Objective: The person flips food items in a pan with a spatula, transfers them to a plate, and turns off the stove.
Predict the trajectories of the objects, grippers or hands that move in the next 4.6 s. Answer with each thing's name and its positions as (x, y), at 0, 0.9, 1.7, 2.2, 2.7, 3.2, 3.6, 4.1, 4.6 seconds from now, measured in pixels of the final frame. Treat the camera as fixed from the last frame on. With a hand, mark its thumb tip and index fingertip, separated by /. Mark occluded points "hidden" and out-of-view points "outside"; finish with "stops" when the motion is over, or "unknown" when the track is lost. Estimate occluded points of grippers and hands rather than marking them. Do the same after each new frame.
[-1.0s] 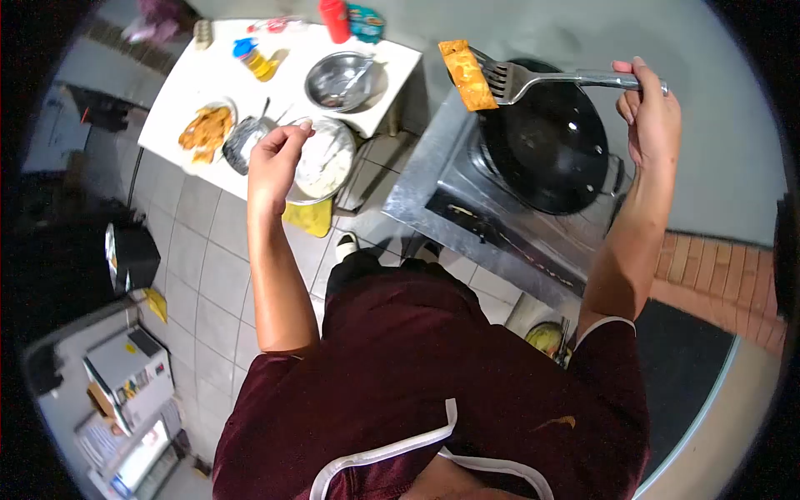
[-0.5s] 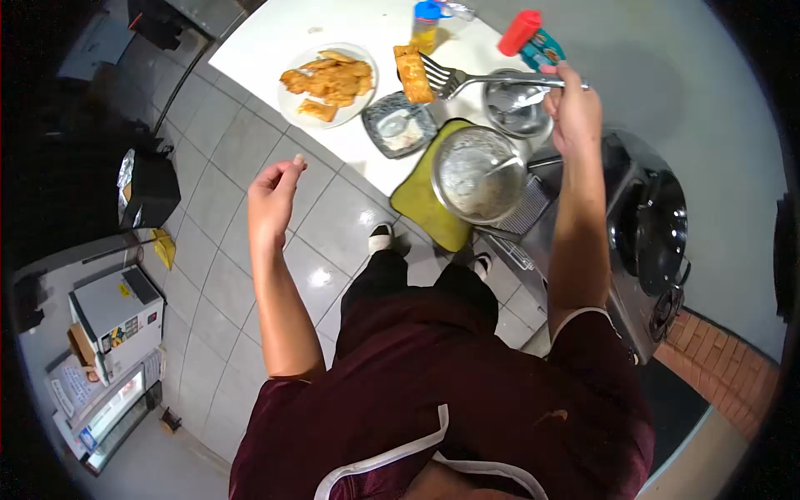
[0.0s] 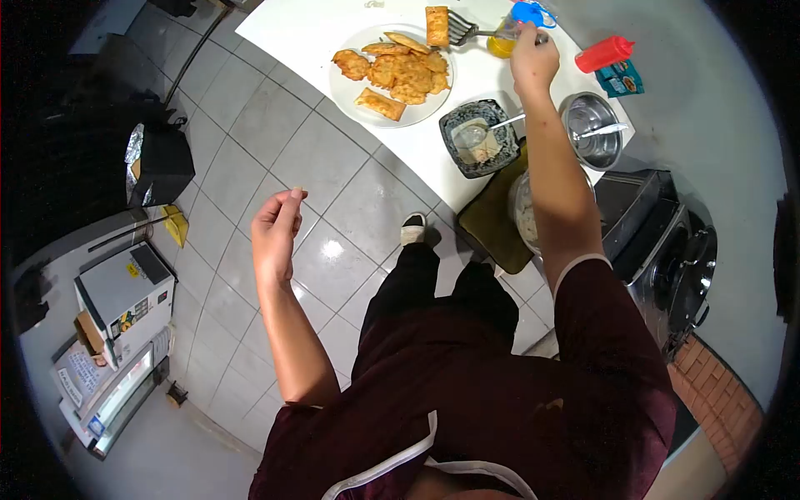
metal slotted spatula: (485, 34) (464, 37) (506, 46) (703, 272) (697, 344) (677, 335) (668, 325) (667, 323) (686, 352)
rectangular golden fried food piece: (436, 26) (423, 40) (423, 40) (423, 40) hidden hidden hidden hidden hidden
right hand: (528, 20)/(521, 26) (465, 52)/(469, 44) (527, 60)/(531, 52) (712, 336)/(710, 320) (683, 376)/(686, 369) (672, 368)/(676, 357) (660, 354)/(664, 350) (660, 346)/(666, 343) (677, 371)/(679, 370)

